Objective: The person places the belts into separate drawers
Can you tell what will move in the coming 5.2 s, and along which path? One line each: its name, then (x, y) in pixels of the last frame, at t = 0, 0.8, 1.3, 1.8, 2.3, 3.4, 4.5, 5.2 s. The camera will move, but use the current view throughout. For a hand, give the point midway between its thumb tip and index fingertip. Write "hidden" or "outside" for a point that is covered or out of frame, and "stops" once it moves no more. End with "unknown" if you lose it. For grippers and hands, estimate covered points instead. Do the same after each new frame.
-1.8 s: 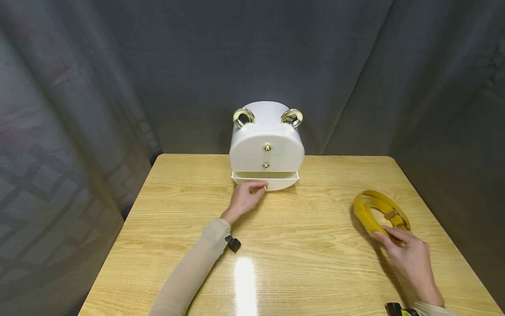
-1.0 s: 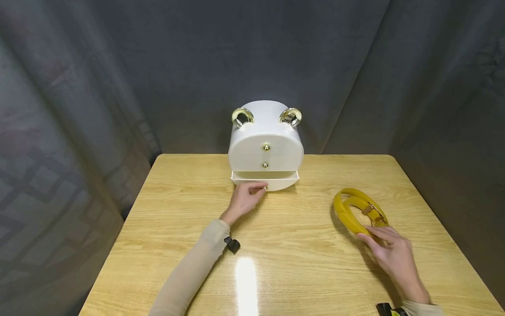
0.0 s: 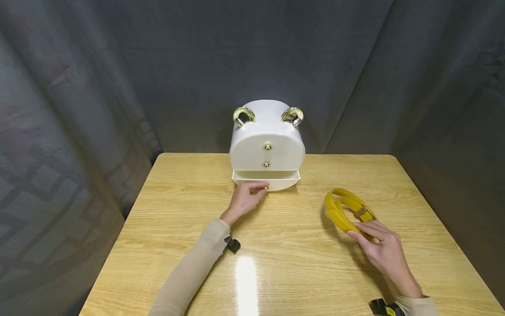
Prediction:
coiled yellow belt: (351, 212) (344, 208) (336, 201) (333, 199) (333, 196) (332, 193) (328, 190) (328, 188)
left hand: (270, 189) (271, 191) (270, 193) (271, 195) (271, 197) (272, 203) (271, 207) (243, 187)
right hand: (357, 233) (352, 226) (344, 221) (342, 219) (342, 217) (341, 215) (338, 214) (338, 212)

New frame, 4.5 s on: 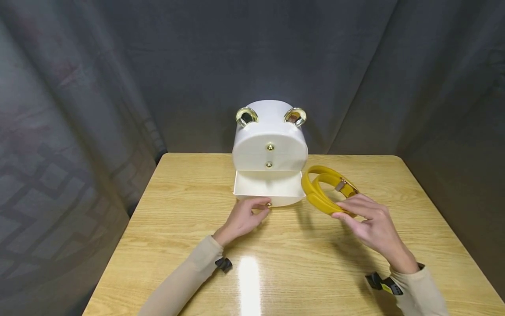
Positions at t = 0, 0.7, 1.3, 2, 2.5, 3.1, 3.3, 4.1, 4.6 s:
coiled yellow belt: (331, 190) (330, 188) (325, 188) (313, 187) (306, 189) (298, 190) (295, 189) (278, 191) (274, 190)
left hand: (273, 207) (246, 187) (239, 181) stops
right hand: (340, 215) (340, 212) (334, 212) (322, 210) (314, 211) (306, 209) (303, 208) (290, 207) (284, 202)

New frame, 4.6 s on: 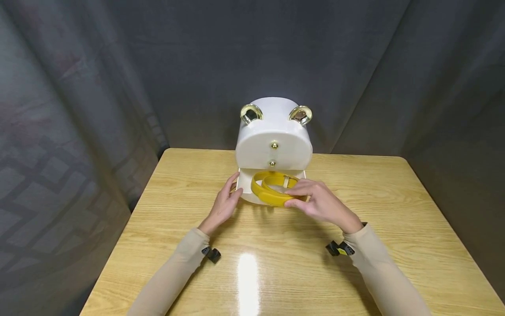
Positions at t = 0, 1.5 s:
coiled yellow belt: (278, 189) (268, 180)
right hand: (288, 201) (276, 190)

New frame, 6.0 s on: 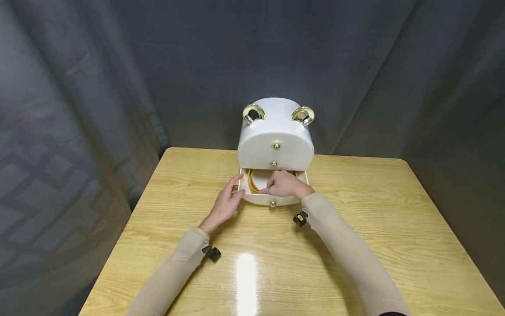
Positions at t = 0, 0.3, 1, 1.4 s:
right hand: (267, 197) (265, 196) (270, 186) (279, 185)

